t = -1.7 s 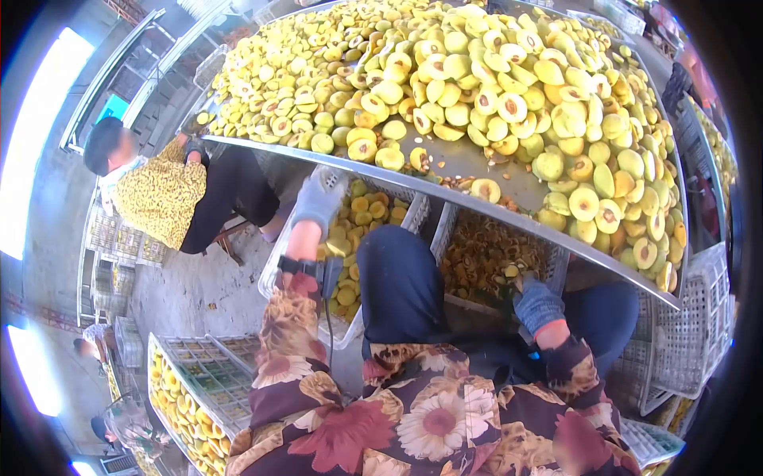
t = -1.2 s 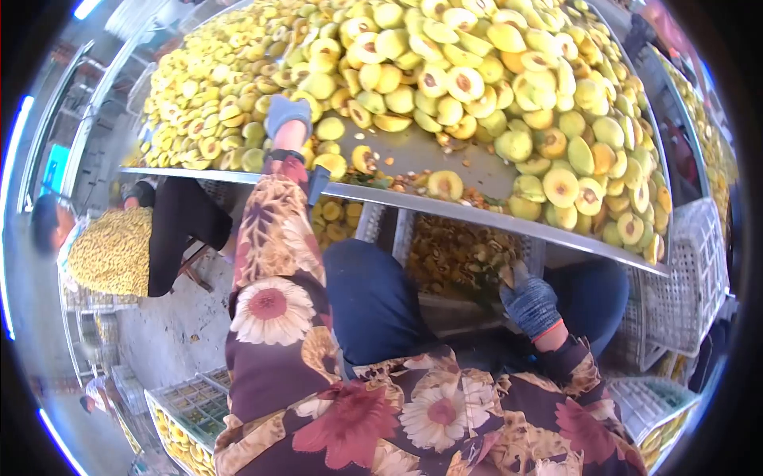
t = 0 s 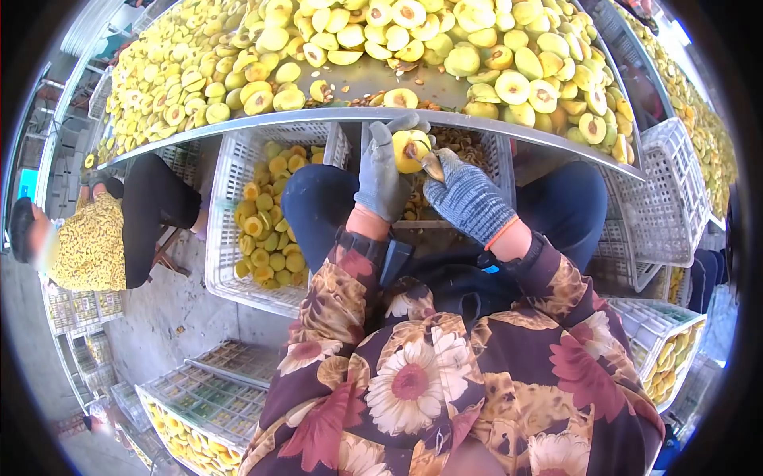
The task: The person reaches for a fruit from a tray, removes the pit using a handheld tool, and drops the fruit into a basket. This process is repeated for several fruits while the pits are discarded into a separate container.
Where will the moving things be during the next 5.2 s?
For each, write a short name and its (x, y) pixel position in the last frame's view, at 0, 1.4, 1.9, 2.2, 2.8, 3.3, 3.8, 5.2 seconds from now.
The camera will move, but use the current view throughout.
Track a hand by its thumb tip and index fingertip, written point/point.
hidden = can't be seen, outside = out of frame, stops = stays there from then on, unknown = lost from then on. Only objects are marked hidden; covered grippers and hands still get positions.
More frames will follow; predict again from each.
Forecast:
wooden-handled pitting tool: (430, 164) (426, 180) (432, 185) (473, 187) (457, 195) (456, 197) (419, 132) (392, 157)
yellow peach half: (410, 150) (420, 159) (424, 153) (366, 143) hidden hidden hidden hidden
yellow peach half: hidden hidden hidden hidden (290, 66) (300, 54) (385, 115) (378, 142)
left hand: (381, 127)/(415, 121) (397, 130)/(424, 142) (395, 120)/(431, 132) (328, 117)/(357, 114) (295, 70)/(277, 66) (306, 66)/(291, 54) (401, 117)/(389, 84) (338, 115)/(381, 121)
right hand: (427, 180)/(441, 162) (426, 195)/(423, 204) (449, 200)/(434, 208) (469, 199)/(473, 184) (460, 206)/(465, 192) (458, 208)/(461, 195) (419, 150)/(425, 128) (386, 180)/(390, 186)

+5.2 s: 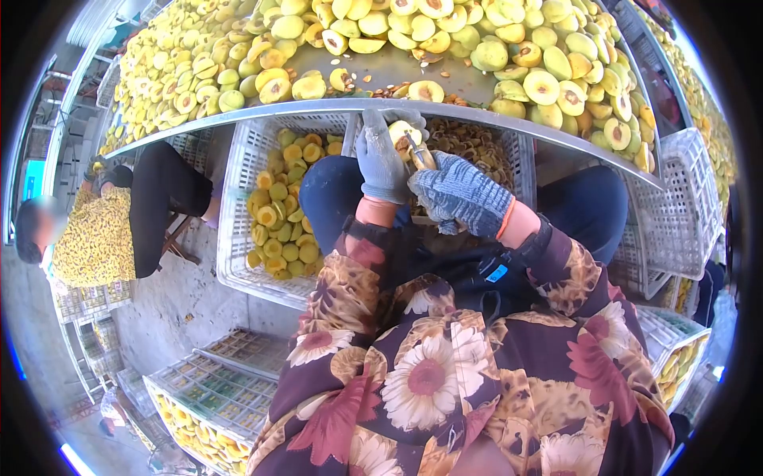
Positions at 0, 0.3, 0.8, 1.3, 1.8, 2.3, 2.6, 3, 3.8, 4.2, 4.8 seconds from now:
wooden-handled pitting tool: (421, 156) (423, 169) (427, 170) (488, 165) (479, 192) (479, 195) (474, 186) (458, 118) (440, 150) (443, 159) (444, 161)
yellow peach half: (405, 138) (415, 143) (424, 145) (452, 132) hidden hidden hidden hidden hidden hidden hidden
yellow peach half: hidden hidden hidden hidden hidden (286, 29) (288, 27) (425, 99) (424, 134) (430, 137) (430, 138)
left hand: (364, 108)/(409, 116) (383, 105)/(422, 123) (401, 103)/(441, 127) (448, 114)/(451, 112) (257, 95)/(252, 102) (274, 41)/(254, 44) (277, 20)/(287, 27) (428, 97)/(430, 70) (387, 106)/(424, 109) (403, 107)/(436, 117) (408, 108)/(435, 115)
right hand: (415, 180)/(417, 186) (415, 188)/(420, 191) (445, 191)/(425, 198) (484, 179)/(489, 157) (480, 201)/(482, 184) (481, 202)/(485, 191) (475, 194)/(476, 179) (455, 137)/(460, 113) (437, 173)/(438, 154) (438, 180)/(442, 177) (440, 182)/(439, 191)

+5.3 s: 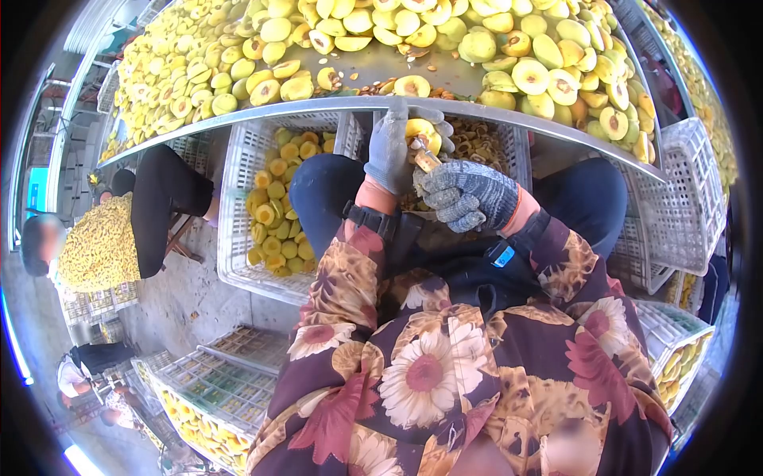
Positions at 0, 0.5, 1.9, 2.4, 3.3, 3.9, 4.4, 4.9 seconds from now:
wooden-handled pitting tool: (424, 159) (489, 184) (459, 132) (440, 148) (427, 160) (427, 149) (418, 157) (422, 165)
yellow peach half: (421, 137) (350, 122) hidden hidden hidden hidden hidden hidden
yellow peach half: hidden hidden (422, 98) (418, 136) (417, 138) (407, 139) (402, 138) (414, 141)
left hand: (393, 98)/(435, 116) (312, 96)/(342, 91) (416, 80)/(418, 78) (397, 116)/(426, 107) (417, 128)/(419, 109) (381, 116)/(406, 111) (368, 113)/(404, 120) (389, 109)/(418, 124)
right hand: (443, 182)/(422, 185) (485, 190)/(485, 171) (453, 146)/(459, 122) (437, 167)/(448, 150) (426, 172)/(430, 156) (423, 168)/(438, 149) (411, 178)/(420, 177) (431, 188)/(417, 190)

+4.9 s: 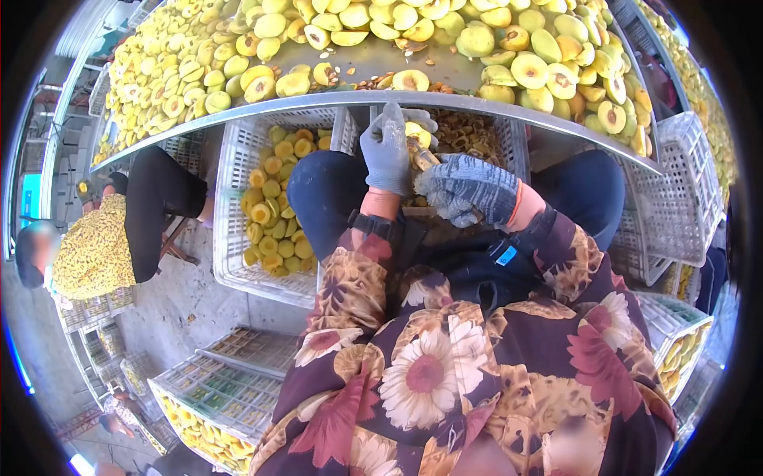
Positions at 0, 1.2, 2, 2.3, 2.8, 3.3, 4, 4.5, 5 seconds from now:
wooden-handled pitting tool: (424, 159) (478, 183) (514, 158) (488, 136) (500, 138) (517, 118) (475, 148) (459, 147) (446, 160)
yellow-green peach half: (497, 75) (497, 75) (466, 71) (462, 97) (449, 96) (479, 112) (449, 129) (443, 133) (431, 143)
left hand: (391, 103)/(419, 118) (428, 86)/(386, 66) (449, 46)/(468, 56) (440, 72)/(461, 78) (435, 92)/(439, 74) (483, 133)/(466, 90) (482, 135)/(468, 107) (456, 124)/(452, 108) (388, 109)/(442, 120)
right hand: (435, 183)/(419, 185) (486, 199)/(485, 187) (510, 164)/(518, 156) (493, 152)/(498, 132) (487, 159)/(494, 145) (500, 134)/(493, 124) (475, 166)/(480, 142) (457, 166)/(468, 144) (441, 179)/(447, 179)

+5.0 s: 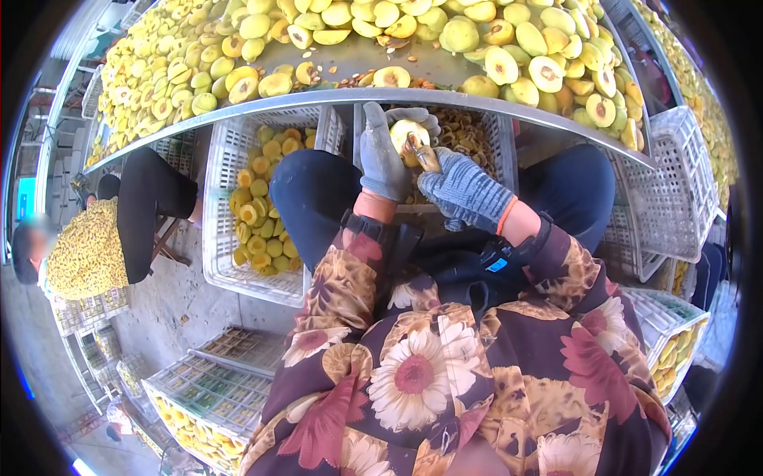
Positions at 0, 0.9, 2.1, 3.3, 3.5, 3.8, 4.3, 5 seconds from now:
wooden-handled pitting tool: (424, 156) (424, 169) (473, 180) (462, 138) (443, 145) (436, 156) (452, 153) (484, 181)
yellow-green peach half: (409, 139) (412, 148) (291, 147) hidden hidden hidden hidden hidden
yellow peach half: (501, 64) (501, 64) (501, 64) (428, 116) (420, 129) (416, 136) (432, 133) (244, 190)
left hand: (364, 106)/(421, 115) (379, 105)/(428, 132) (280, 134)/(277, 115) (412, 89)/(447, 81) (428, 119)/(427, 95) (395, 110)/(424, 108) (420, 94)/(452, 112) (234, 173)/(238, 166)
right hand: (419, 176)/(426, 176) (426, 203)/(420, 208) (479, 195)/(478, 182) (462, 158)/(471, 141) (443, 167)/(454, 146) (431, 181)/(440, 163) (464, 175)/(450, 185) (489, 200)/(488, 180)

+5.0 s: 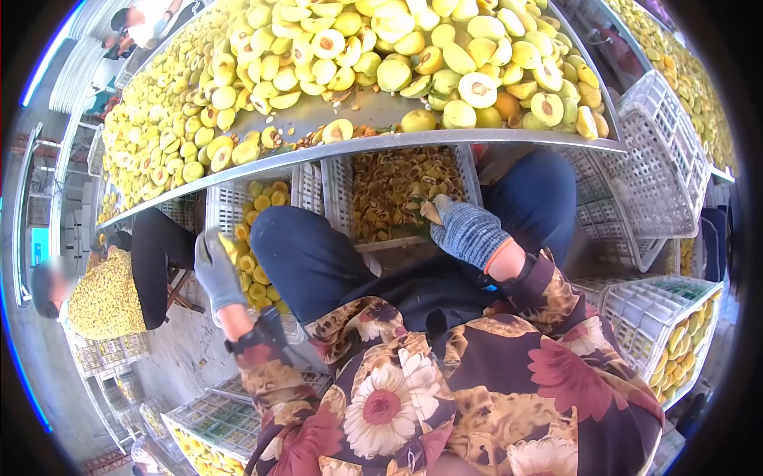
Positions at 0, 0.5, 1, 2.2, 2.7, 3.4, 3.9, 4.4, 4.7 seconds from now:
wooden-handled pitting tool: (429, 212) (422, 224) (428, 214) (367, 199) (364, 207) (414, 228) (427, 220) (390, 176) (371, 182)
yellow peach half: (418, 121) (422, 115) (366, 109) (361, 176) (364, 174) hidden hidden hidden hidden
yellow peach half: (459, 114) (459, 114) (459, 114) (459, 114) (459, 114) (459, 114) (458, 104) (353, 160) (350, 174)
left hand: (215, 236)/(219, 229) (427, 121)/(403, 105) (343, 94)/(378, 97) (340, 170)/(338, 158) (332, 149)/(372, 152) (378, 146)/(348, 125) (477, 116)/(448, 92) (367, 151)/(358, 134) (362, 171)/(347, 150)
right hand: (435, 229)/(434, 210) (432, 236)/(434, 224) (428, 223)/(433, 208) (363, 222)/(369, 220) (379, 225)/(366, 234) (420, 243)/(424, 230) (433, 235)/(437, 223) (387, 195)/(397, 178) (366, 200)/(378, 182)

